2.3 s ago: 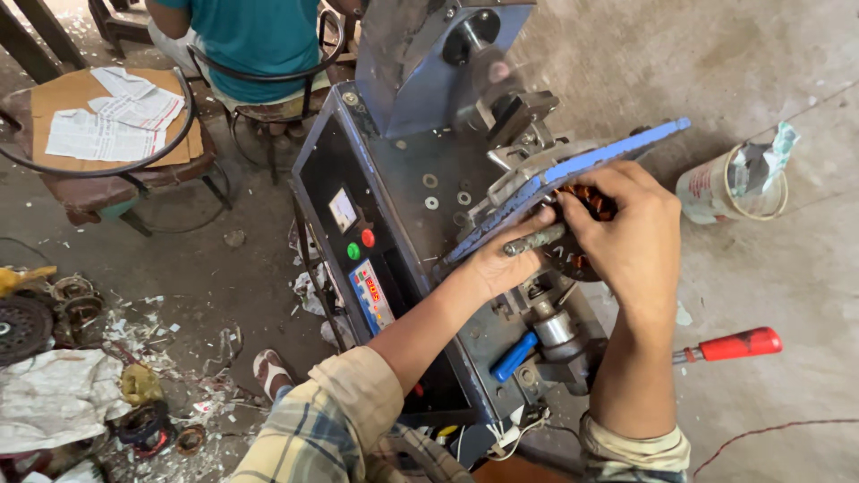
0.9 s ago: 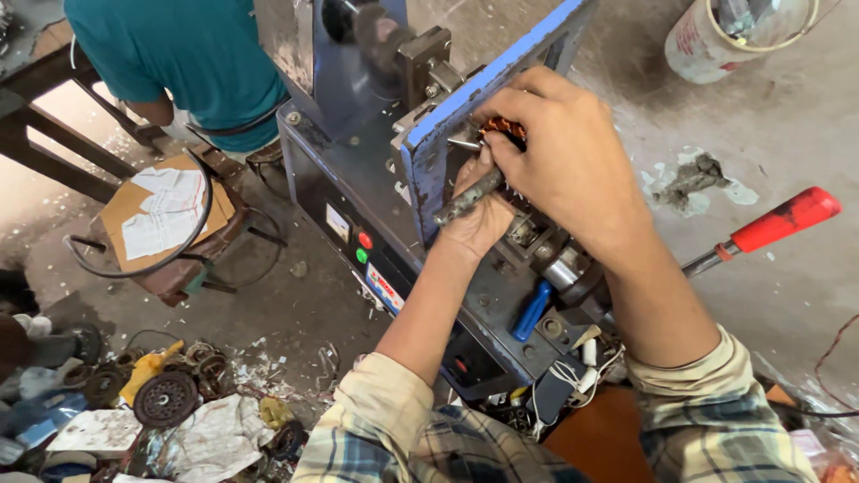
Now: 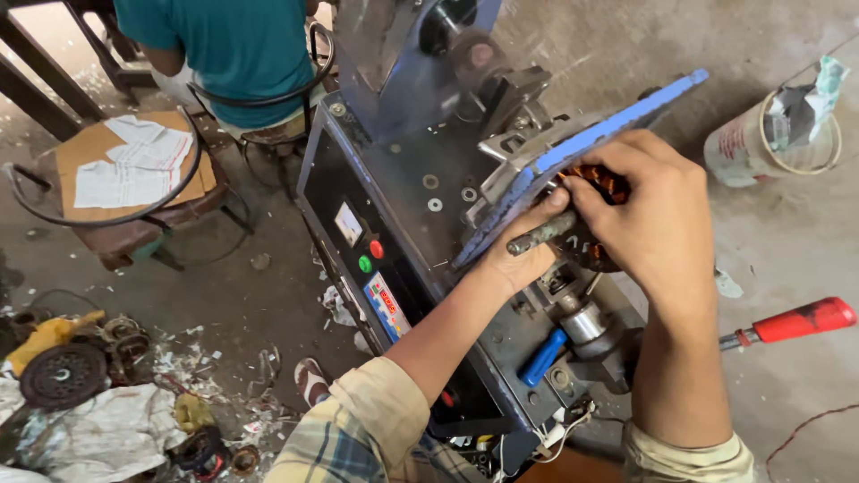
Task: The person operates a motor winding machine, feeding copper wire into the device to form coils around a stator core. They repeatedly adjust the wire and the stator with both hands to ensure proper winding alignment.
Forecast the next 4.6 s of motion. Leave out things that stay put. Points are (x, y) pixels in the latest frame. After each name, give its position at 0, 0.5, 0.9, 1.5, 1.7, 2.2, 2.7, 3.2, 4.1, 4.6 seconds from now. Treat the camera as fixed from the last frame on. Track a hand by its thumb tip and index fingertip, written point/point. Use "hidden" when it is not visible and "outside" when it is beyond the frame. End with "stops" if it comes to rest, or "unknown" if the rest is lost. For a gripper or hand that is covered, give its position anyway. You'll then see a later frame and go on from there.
left hand: (557, 194)/(577, 179) (540, 285)/(547, 269) (490, 270)/(486, 243) (494, 269)/(492, 250) (495, 267)/(490, 252) (494, 269)/(483, 252) (501, 268)/(491, 254) (511, 258)/(499, 247) stops
right hand: (575, 178)/(581, 149) (577, 181)/(583, 148) (572, 186)/(580, 158) (567, 186)/(575, 161) (568, 187)/(575, 161) (566, 185)/(573, 161) (572, 185)/(577, 167) (580, 183)/(586, 161) stops

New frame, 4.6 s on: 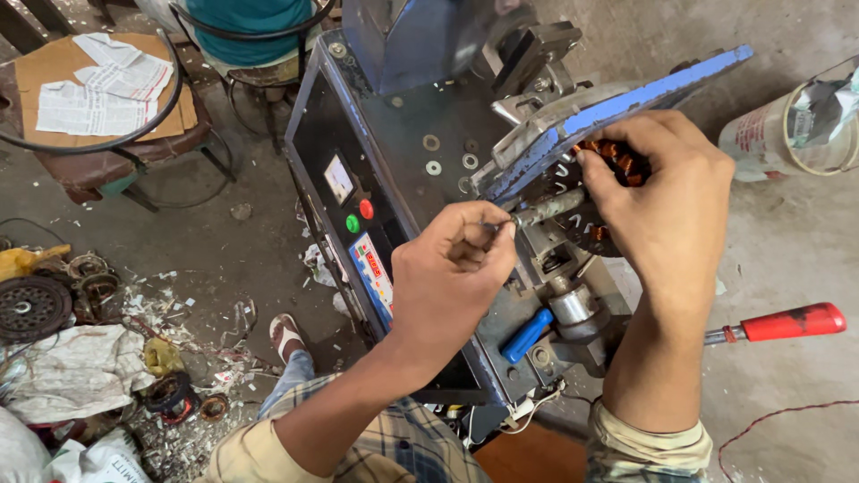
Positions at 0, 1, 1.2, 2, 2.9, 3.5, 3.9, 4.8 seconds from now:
blue-handled scissors: (530, 333) (530, 333) (532, 336) (519, 347) (538, 361) (548, 336) (552, 329) (552, 328)
left hand: (510, 233)/(501, 218) (539, 368)/(528, 324) (523, 397)/(541, 357) (471, 397)/(500, 381) (519, 482)/outside (538, 460)/(588, 472) (548, 465)/(599, 465) (544, 471)/(609, 468)

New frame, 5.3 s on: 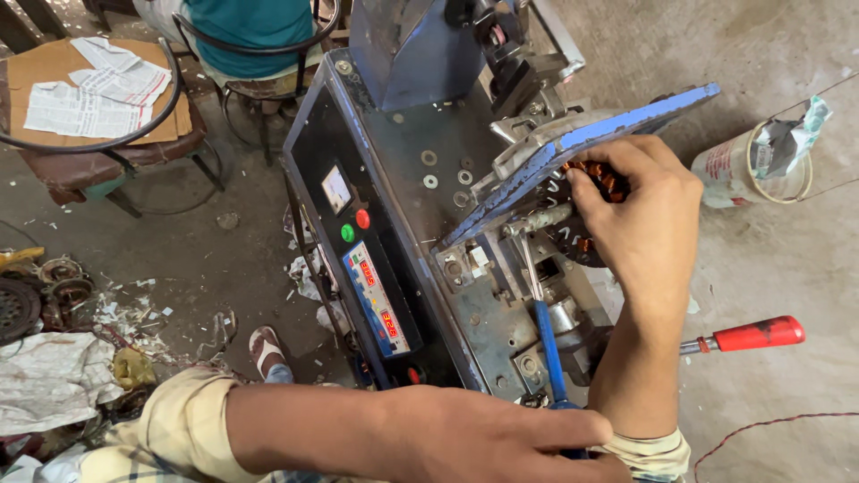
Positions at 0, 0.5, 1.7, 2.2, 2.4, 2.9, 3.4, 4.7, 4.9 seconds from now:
blue-handled scissors: (546, 329) (559, 318) (617, 283) (617, 287) (599, 290) (610, 292) (592, 313) (520, 406) (526, 373)
left hand: (544, 469)/(593, 459) (624, 481)/(657, 452) (818, 415)/(794, 388) (805, 437)/(803, 401) (733, 437)/(740, 408) (793, 455)/(798, 417) (723, 445)/(707, 421) outside (522, 479)/(504, 471)
right hand: (575, 174)/(587, 152) (576, 176)/(587, 152) (585, 175)/(603, 161) (585, 176)/(605, 160) (581, 173)/(597, 156) (582, 177)/(603, 160) (578, 179)/(595, 159) (570, 184)/(578, 165) (567, 182)/(572, 166)

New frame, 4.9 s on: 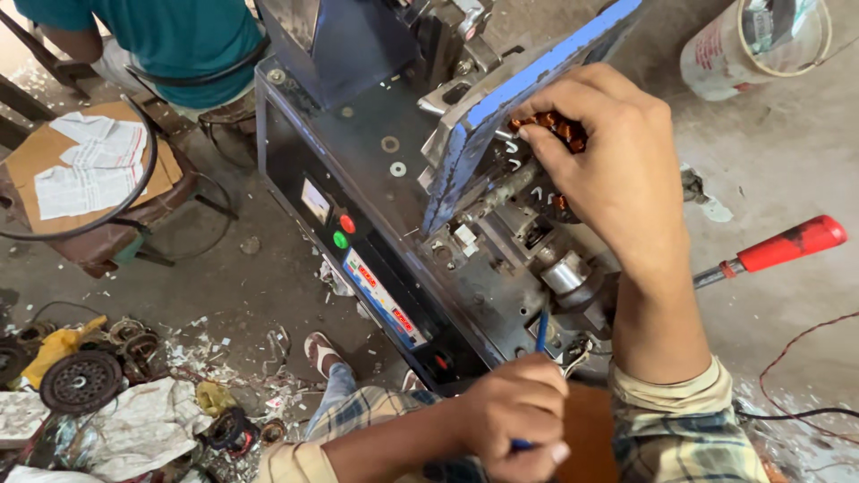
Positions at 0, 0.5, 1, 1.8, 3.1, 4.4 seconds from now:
copper-wound stator on steel shaft: (542, 169) (548, 170) (571, 163) (559, 158) (557, 154) (558, 187)
blue-handled scissors: (541, 338) (517, 285) (477, 319) stops
perforated metal winding arm: (470, 13) (470, 13) outside (329, 54) stops
left hand: (558, 445)/(539, 441) (528, 377)/(521, 338) (400, 5)/outside outside (544, 180)/(514, 124) (552, 213)/(525, 154)
right hand: (525, 129)/(525, 110) (530, 127)/(539, 99) (554, 119)/(566, 87) (543, 122)/(558, 91) (537, 121)/(544, 88) (561, 175)/(576, 138)

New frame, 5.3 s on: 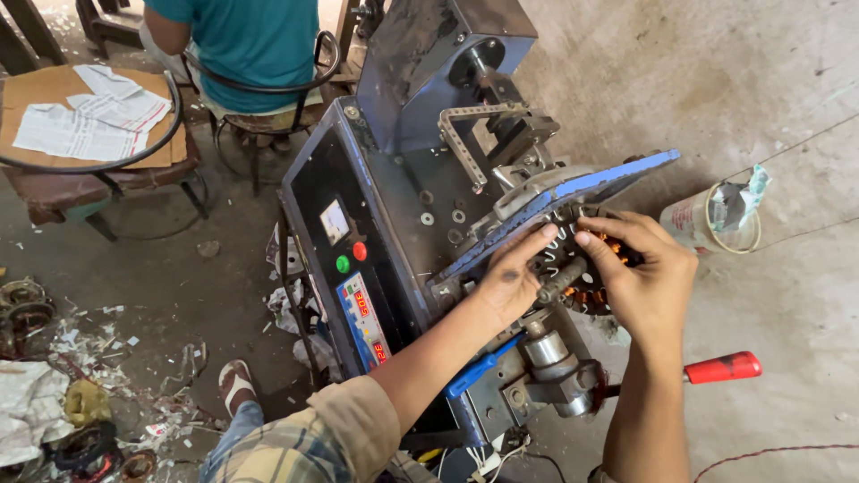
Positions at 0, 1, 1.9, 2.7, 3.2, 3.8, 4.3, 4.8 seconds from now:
left hand: (548, 228)/(562, 219) (533, 251)/(551, 240) (345, 278)/(334, 257) (469, 414)/(484, 373) (495, 340)/(507, 313) (550, 229)/(561, 215) (550, 233)/(557, 216) (546, 239)/(559, 227)
right hand: (582, 236)/(593, 216) (569, 219)/(584, 195) (567, 224)/(582, 209) (569, 223)/(586, 206) (568, 224)/(586, 202) (568, 222)/(581, 200) stops

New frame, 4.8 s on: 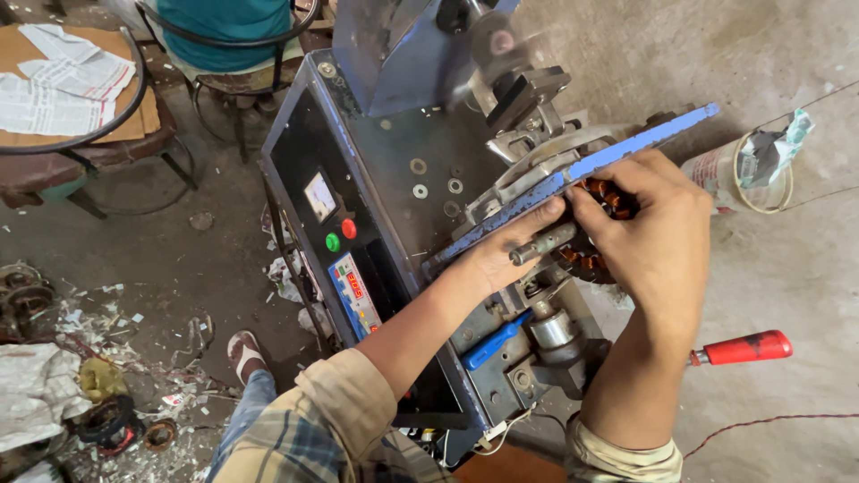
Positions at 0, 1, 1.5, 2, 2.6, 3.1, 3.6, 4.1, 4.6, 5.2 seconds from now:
left hand: (552, 206)/(567, 191) (557, 247)/(546, 223) (555, 247)/(545, 225) (552, 261)/(536, 225) (538, 197)/(557, 190) (553, 203)/(564, 189) (545, 206)/(552, 189) (548, 206)/(561, 191) (546, 206)/(561, 191) (536, 205)/(553, 189)

